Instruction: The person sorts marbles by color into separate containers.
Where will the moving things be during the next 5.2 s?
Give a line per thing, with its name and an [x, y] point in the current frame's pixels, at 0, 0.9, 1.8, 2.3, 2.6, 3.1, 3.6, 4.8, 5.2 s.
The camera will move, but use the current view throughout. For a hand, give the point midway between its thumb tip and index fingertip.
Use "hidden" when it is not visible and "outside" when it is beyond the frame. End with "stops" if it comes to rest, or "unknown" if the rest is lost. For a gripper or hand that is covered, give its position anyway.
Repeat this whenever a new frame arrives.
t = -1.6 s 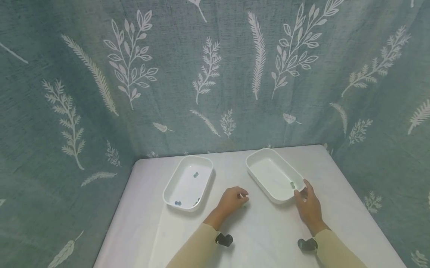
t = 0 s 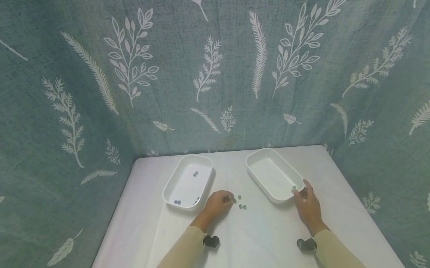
green glass marble: [231, 198] [237, 196] [252, 192] [260, 189] [265, 187] [272, 189] [275, 192] [290, 177] [290, 177]
left hand: [227, 198] [231, 195] [246, 190] [253, 188] [257, 187] [263, 188] [267, 192] [252, 192] [243, 194]

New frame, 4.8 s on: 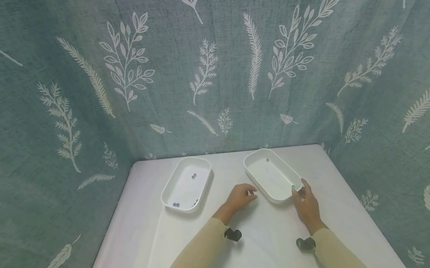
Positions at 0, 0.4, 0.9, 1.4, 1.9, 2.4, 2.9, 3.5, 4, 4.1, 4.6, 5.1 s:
green glass marble: hidden hidden hidden [235, 202] [234, 202] [236, 200] [244, 194] [253, 188] [259, 184] [260, 184] [265, 186] [286, 184]
left hand: [250, 193] [241, 194] [233, 196] [230, 199] [230, 202] [231, 199] [238, 193] [247, 187] [252, 183] [253, 184] [258, 186] [258, 186]

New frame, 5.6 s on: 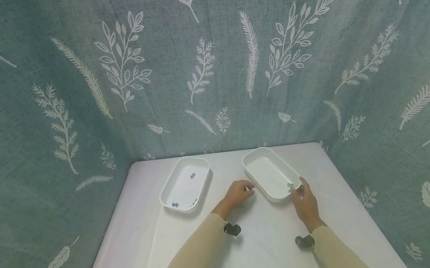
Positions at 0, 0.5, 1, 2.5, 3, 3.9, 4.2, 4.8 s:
green glass marble: [239, 206] [239, 206] [239, 206] [237, 205] [235, 205] [241, 195] [245, 191] [253, 189]
left hand: [248, 188] [237, 193] [230, 196] [232, 203] [231, 204] [237, 193] [241, 191] [250, 188]

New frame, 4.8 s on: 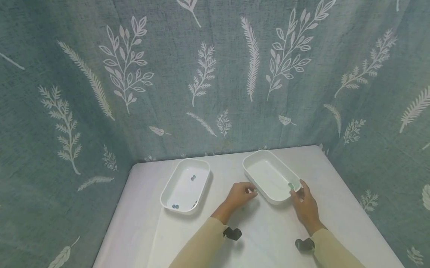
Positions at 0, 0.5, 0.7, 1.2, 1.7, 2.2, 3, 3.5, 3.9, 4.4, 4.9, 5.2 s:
green glass marble: [255, 191] [262, 188] [264, 188] [269, 189] [285, 184] [285, 184] [285, 184] [285, 184] [285, 184] hidden hidden hidden
green glass marble: [237, 199] [237, 199] [237, 199] [237, 199] [237, 199] [237, 199] [237, 199] [237, 199] [236, 199] [236, 197] [239, 192] [244, 190]
left hand: [251, 190] [257, 189] [259, 189] [263, 190] [263, 191] [251, 194] [236, 197] [230, 198] [231, 197] [231, 195] [235, 191] [239, 189]

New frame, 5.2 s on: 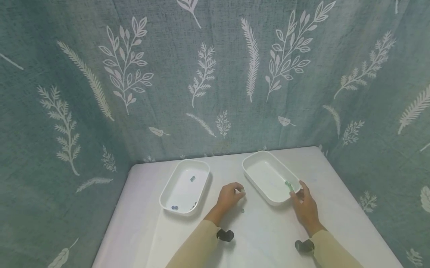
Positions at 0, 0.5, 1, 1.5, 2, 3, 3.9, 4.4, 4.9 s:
green glass marble: [243, 191] [251, 186] [258, 185] [263, 185] [266, 186] [280, 196] stops
left hand: [238, 190] [246, 185] [252, 184] [256, 186] [257, 186] [246, 193] [239, 205] stops

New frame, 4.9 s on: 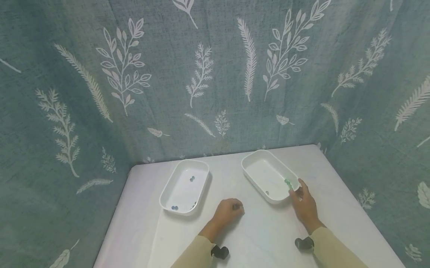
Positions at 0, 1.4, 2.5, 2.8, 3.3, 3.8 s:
green glass marble: [241, 209] [261, 192] [270, 195] [271, 195] [263, 169] hidden
left hand: [237, 207] [257, 191] [265, 194] [265, 195] [261, 194] [245, 197]

